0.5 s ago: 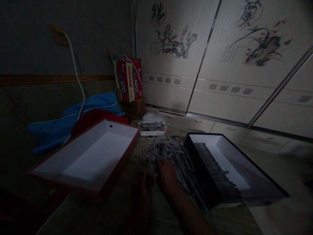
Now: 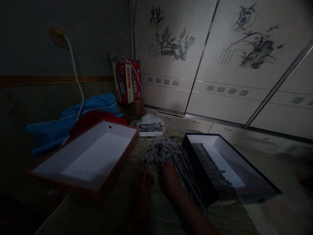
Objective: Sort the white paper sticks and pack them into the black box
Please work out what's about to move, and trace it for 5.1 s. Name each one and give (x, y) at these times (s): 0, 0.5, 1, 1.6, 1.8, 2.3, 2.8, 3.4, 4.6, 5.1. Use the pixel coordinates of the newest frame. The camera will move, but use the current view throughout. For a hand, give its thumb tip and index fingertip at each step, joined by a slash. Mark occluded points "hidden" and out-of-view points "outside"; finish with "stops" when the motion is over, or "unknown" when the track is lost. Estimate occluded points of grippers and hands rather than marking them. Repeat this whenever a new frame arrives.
white paper stick: (156, 168) (163, 177) (166, 179) (168, 181) (167, 180) (168, 182) (168, 182) (169, 183) (168, 183) (173, 181)
right hand: (165, 170)/(160, 170) (176, 186)/(174, 183) (175, 187)/(174, 184) (177, 186)/(174, 194) (176, 187)/(173, 189) (176, 187)/(173, 192) (176, 188)/(173, 194) (178, 188)/(174, 194) (177, 189)/(173, 196) (185, 184)/(181, 180)

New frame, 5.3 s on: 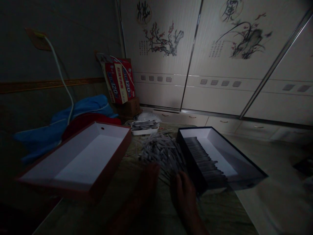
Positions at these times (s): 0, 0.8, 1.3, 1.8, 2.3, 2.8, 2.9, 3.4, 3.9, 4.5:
white paper stick: (166, 174) (163, 175) (158, 177) (158, 178) (158, 178) (159, 179) (159, 179) (157, 177) (158, 179) (156, 180)
left hand: (158, 173)/(164, 170) (146, 164)/(146, 162) (145, 167)/(147, 166) (147, 168)/(148, 167) (147, 168)/(148, 167) (146, 168)/(148, 168) (147, 168)/(148, 168) (150, 168)/(151, 169) (151, 166)/(154, 170) (151, 170)/(154, 173)
right hand: (178, 176)/(175, 174) (172, 182)/(170, 179) (166, 186)/(164, 185) (166, 187)/(164, 185) (165, 187)/(164, 185) (165, 188)/(164, 186) (165, 188)/(164, 185) (165, 188)/(161, 184) (163, 189)/(160, 189) (161, 189)/(159, 190)

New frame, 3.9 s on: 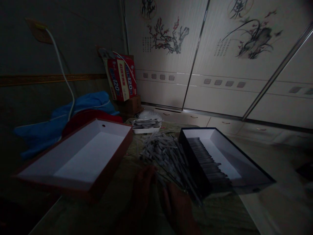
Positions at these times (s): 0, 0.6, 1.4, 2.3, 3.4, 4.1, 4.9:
white paper stick: (160, 180) (158, 181) (161, 178) (213, 163) hidden hidden hidden
right hand: (165, 191)/(163, 190) (164, 191)/(161, 191) (165, 182)/(164, 195) (219, 167)/(215, 168) (228, 156)/(221, 150) unknown

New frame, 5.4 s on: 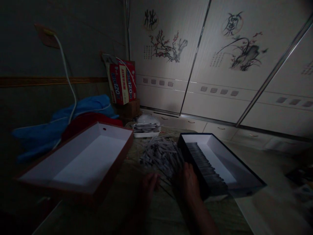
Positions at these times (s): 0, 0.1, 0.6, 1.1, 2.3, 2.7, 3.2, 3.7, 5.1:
left hand: (157, 174)/(160, 178) (159, 175)/(162, 179) (159, 176)/(160, 175) (159, 178)/(160, 176) (150, 170)/(150, 172) (147, 168)/(148, 171) unknown
right hand: (185, 172)/(182, 171) (185, 174)/(183, 174) (174, 185)/(173, 182) (177, 185)/(175, 181) (183, 184)/(182, 182) (167, 191)/(164, 190) (170, 194)/(166, 189) (172, 193)/(169, 195) (154, 166)/(151, 167)

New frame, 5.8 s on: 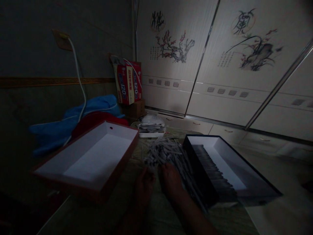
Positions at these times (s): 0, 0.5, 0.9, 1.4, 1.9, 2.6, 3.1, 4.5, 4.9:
white paper stick: hidden (167, 167) (165, 171) (166, 177) (167, 176) (168, 177) (167, 176) (168, 178) (168, 179)
left hand: (148, 171)/(146, 169) (152, 171)/(151, 170) (154, 170)/(153, 171) (162, 172)/(162, 174) (163, 172)/(163, 174) (163, 172)/(162, 173) (160, 172)/(159, 172) (165, 174)/(164, 176) (164, 173)/(163, 176)
right hand: (166, 173)/(161, 172) (173, 169)/(170, 169) (173, 171)/(173, 171) (176, 184)/(176, 181) (177, 184)/(176, 180) (179, 183)/(178, 180) (179, 185)/(177, 181) (178, 185)/(175, 184) (177, 186)/(174, 190)

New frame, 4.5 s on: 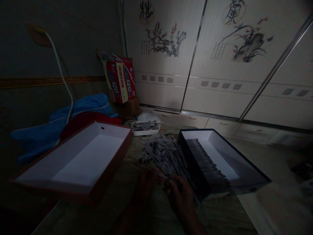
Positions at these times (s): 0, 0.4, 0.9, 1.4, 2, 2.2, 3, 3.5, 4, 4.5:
right hand: (171, 181)/(168, 180) (170, 182)/(167, 186) (171, 182)/(168, 189) (169, 183)/(167, 183) stops

